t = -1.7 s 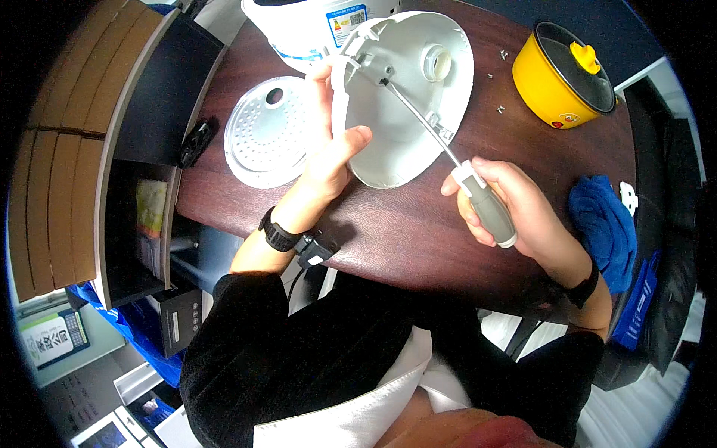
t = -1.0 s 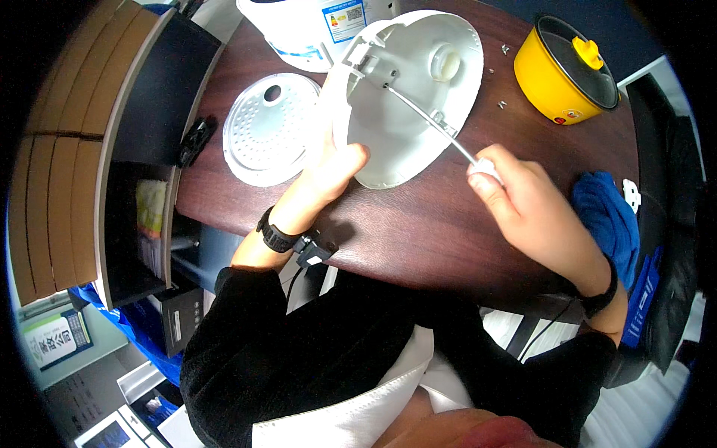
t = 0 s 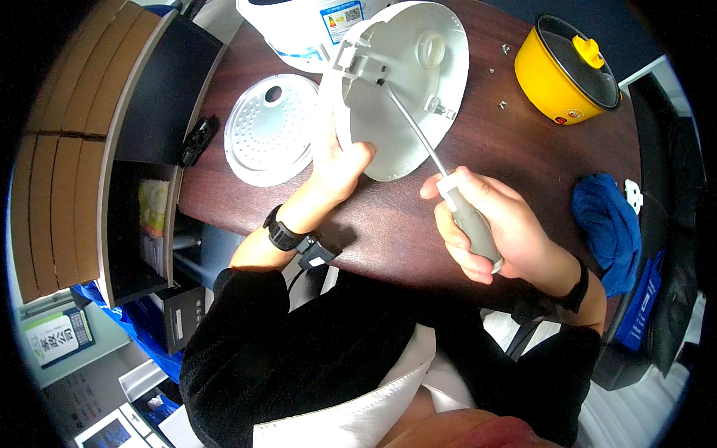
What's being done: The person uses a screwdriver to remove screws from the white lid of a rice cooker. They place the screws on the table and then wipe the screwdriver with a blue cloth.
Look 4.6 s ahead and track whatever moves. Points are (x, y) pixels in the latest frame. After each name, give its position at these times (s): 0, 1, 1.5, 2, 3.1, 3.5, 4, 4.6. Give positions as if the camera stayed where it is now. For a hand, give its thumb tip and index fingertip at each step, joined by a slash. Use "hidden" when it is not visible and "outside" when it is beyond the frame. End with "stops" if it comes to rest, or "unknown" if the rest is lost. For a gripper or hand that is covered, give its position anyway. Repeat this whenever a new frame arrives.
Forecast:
gray-handled screwdriver: (444, 175) (478, 153) (456, 173) (467, 146) (457, 166) (457, 162) (445, 164) (466, 142)
left hand: (362, 149)/(344, 80) (365, 150)/(351, 82) (361, 151)/(349, 82) (357, 143)/(339, 76) (360, 143)/(352, 75) (356, 139)/(349, 64) (353, 140)/(346, 69) (353, 138)/(353, 72)
right hand: (464, 167)/(425, 197) (478, 167)/(484, 163) (463, 172)/(446, 199) (467, 163)/(468, 151) (468, 160)/(452, 193) (463, 159)/(452, 193) (449, 160)/(435, 196) (462, 165)/(473, 150)

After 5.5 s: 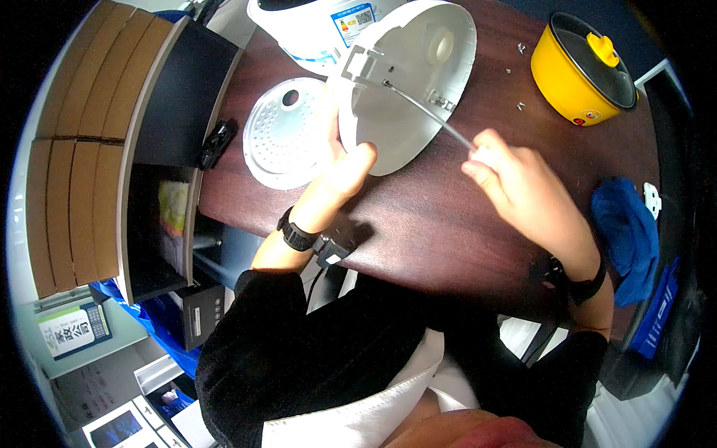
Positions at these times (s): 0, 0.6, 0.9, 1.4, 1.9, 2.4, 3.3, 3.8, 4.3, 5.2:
gray-handled screwdriver: (472, 147) (473, 151) (459, 165) (460, 180) (485, 138) (462, 172) (514, 151) (539, 191) hidden hidden
small metal screw: (385, 83) (376, 79) (383, 84) (386, 87) (386, 88) (382, 86) (376, 80) (370, 78) (377, 78) hidden
small metal screw: (390, 69) (381, 66) (387, 70) (388, 73) (388, 73) (384, 71) (380, 68) (374, 65) (383, 65) hidden
right hand: (467, 166)/(484, 163) (475, 162)/(473, 183) (465, 169)/(455, 195) (471, 164)/(450, 211) (481, 153)/(496, 138) (471, 157)/(456, 205) (504, 160)/(519, 164) (547, 203)/(557, 193) (384, 99)/(408, 89) (393, 91)/(387, 75)

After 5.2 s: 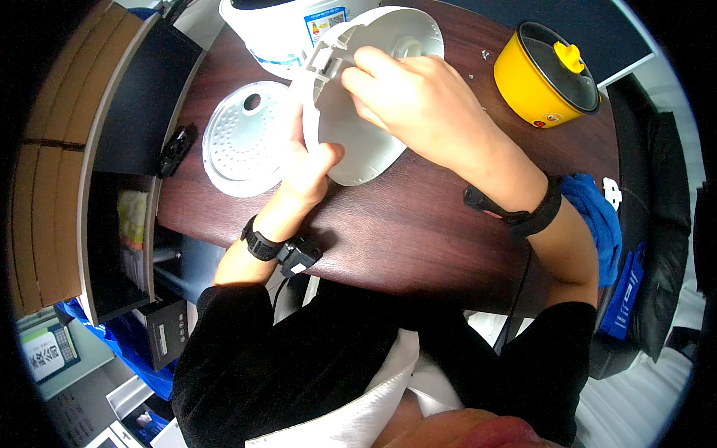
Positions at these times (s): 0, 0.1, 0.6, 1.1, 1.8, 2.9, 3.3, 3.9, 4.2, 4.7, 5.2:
white rice cooker lid: (367, 96) (367, 96) (365, 95) (367, 99) (370, 94) (373, 98) (375, 93) (384, 91) stops
gray-handled screwdriver: hidden hidden hidden hidden (499, 195) (506, 147) (470, 150) (425, 158) (421, 163) (426, 161) (429, 162)
left hand: (334, 149)/(322, 76) (334, 149)/(323, 77) (333, 147)/(326, 78) (333, 149)/(328, 77) (328, 137)/(322, 72) (326, 106)/(317, 60) (327, 113)/(332, 89) (336, 99)/(332, 82) (338, 99)/(334, 83) (338, 104)/(339, 90) (336, 108)/(339, 93)
right hand: (362, 96)/(358, 79) (360, 95)/(357, 80) (351, 90)/(361, 78) (371, 94)/(371, 78) (497, 119)/(508, 117) (496, 165)/(500, 161) (472, 160)/(459, 165) (436, 163)/(406, 171) (434, 166)/(401, 178) (439, 163)/(404, 176) (444, 163)/(407, 177)

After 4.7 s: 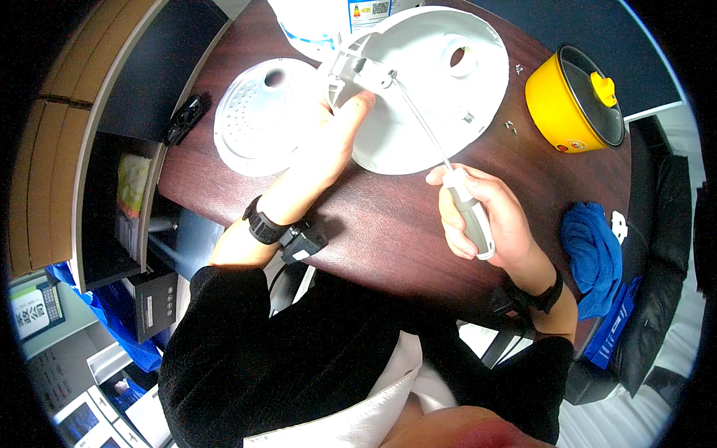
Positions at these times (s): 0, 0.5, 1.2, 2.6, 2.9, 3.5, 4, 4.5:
gray-handled screwdriver: (449, 168) (453, 169) (482, 168) (474, 169) (494, 152) (461, 171) (488, 152) (456, 172)
left hand: (370, 94)/(372, 80) (368, 98)/(372, 82) (370, 124)/(372, 74) (387, 102)/(381, 70) (374, 96)/(376, 55) (369, 94)/(371, 62) (359, 104)/(365, 66) (370, 86)/(367, 71)
right hand: (465, 174)/(428, 180) (471, 174)/(430, 182) (494, 170)/(464, 181) (479, 174)/(453, 177) (493, 169)/(494, 138) (478, 168)/(438, 178) (482, 165)/(485, 140) (479, 162)/(430, 182)

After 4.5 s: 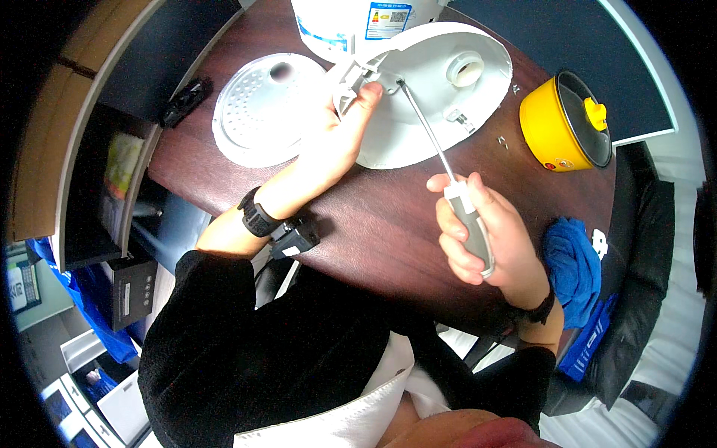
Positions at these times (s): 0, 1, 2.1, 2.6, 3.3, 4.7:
white rice cooker lid: (425, 95) (422, 94) (420, 92) (422, 81) (426, 74) (425, 85)
gray-handled screwdriver: (453, 179) (439, 177) (431, 173) (434, 185) (436, 164) (443, 175)
left hand: (383, 89)/(379, 75) (374, 89)/(377, 75) (371, 84)/(375, 74) (370, 92)/(365, 71) (371, 110)/(373, 61) (376, 89)/(366, 65)
right hand: (477, 171)/(429, 185) (464, 173)/(418, 184) (453, 166)/(407, 180) (455, 175)/(421, 192) (441, 166)/(417, 172) (446, 175)/(426, 191)

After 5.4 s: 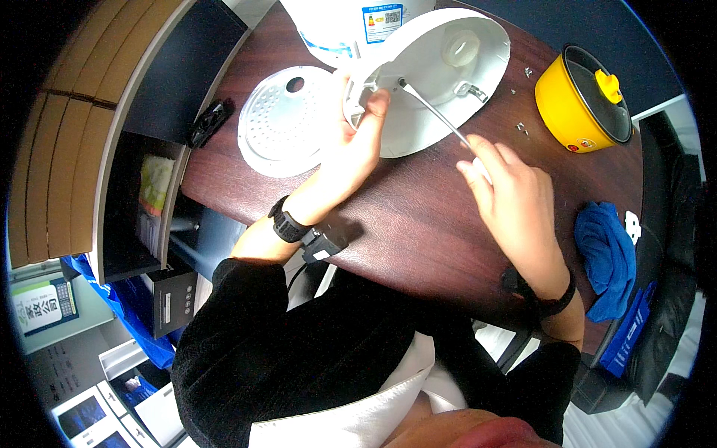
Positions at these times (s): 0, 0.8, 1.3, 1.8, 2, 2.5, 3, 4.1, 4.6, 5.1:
gray-handled screwdriver: (474, 156) (459, 168) (457, 169) (482, 160) (468, 168) (450, 177) (450, 176) (478, 165) (452, 176) (503, 183)
right hand: (467, 164)/(470, 147) (458, 170)/(443, 189) (452, 175)/(445, 189) (469, 171)/(478, 154) (462, 176)/(457, 182) (455, 177)/(437, 197) (456, 174)/(437, 197) (470, 176)/(464, 188) (451, 179)/(437, 201) (491, 196)/(504, 186)

